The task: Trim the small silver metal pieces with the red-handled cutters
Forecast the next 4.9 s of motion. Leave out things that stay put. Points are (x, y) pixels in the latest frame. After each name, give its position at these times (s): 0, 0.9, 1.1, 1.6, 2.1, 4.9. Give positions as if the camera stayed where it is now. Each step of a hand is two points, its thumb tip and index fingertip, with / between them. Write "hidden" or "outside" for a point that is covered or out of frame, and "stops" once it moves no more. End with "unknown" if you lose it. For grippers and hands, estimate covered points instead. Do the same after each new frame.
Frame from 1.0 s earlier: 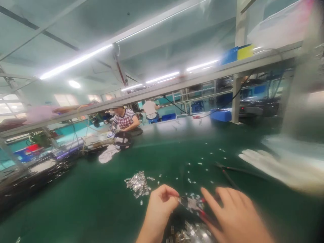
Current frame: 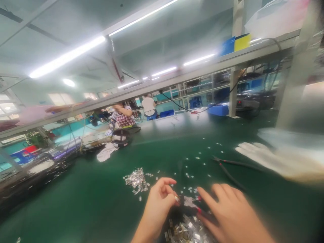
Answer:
small silver metal piece: (177, 198) (178, 198) (178, 198) (178, 199) (177, 199) (174, 185)
left hand: (176, 199)/(176, 185) (176, 198)/(176, 185) (176, 199)/(176, 185) (177, 199)/(177, 186) (175, 197)/(177, 184) (179, 184)/(175, 184)
right hand: (205, 205)/(198, 191) (201, 209)/(199, 190) (200, 208)/(199, 191) (198, 209)/(199, 194) (199, 206)/(200, 200) unknown

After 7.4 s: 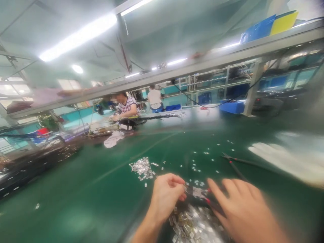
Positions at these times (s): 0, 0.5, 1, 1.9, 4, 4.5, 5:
small silver metal piece: (185, 187) (184, 187) (184, 188) (184, 189) (178, 176) (178, 178) hidden
left hand: (183, 190)/(184, 186) (182, 190)/(184, 186) (182, 190)/(183, 185) (183, 191)/(184, 186) (178, 175)/(175, 173) (177, 174)/(178, 175) (164, 174)/(168, 176)

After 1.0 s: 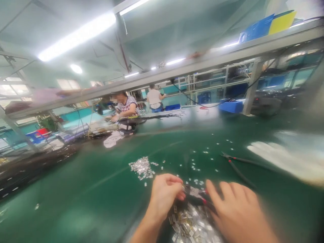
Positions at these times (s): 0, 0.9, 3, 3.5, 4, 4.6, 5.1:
red-handled cutters: (201, 194) (201, 195) hidden hidden (206, 189) (203, 194) (209, 187)
small silver metal piece: (183, 187) (183, 188) (178, 175) (177, 177) hidden hidden hidden
left hand: (181, 189)/(182, 184) (182, 190)/(183, 185) (177, 174)/(175, 172) (176, 173)/(178, 174) (163, 173)/(168, 176) (189, 189)/(188, 188) (187, 191)/(189, 190)

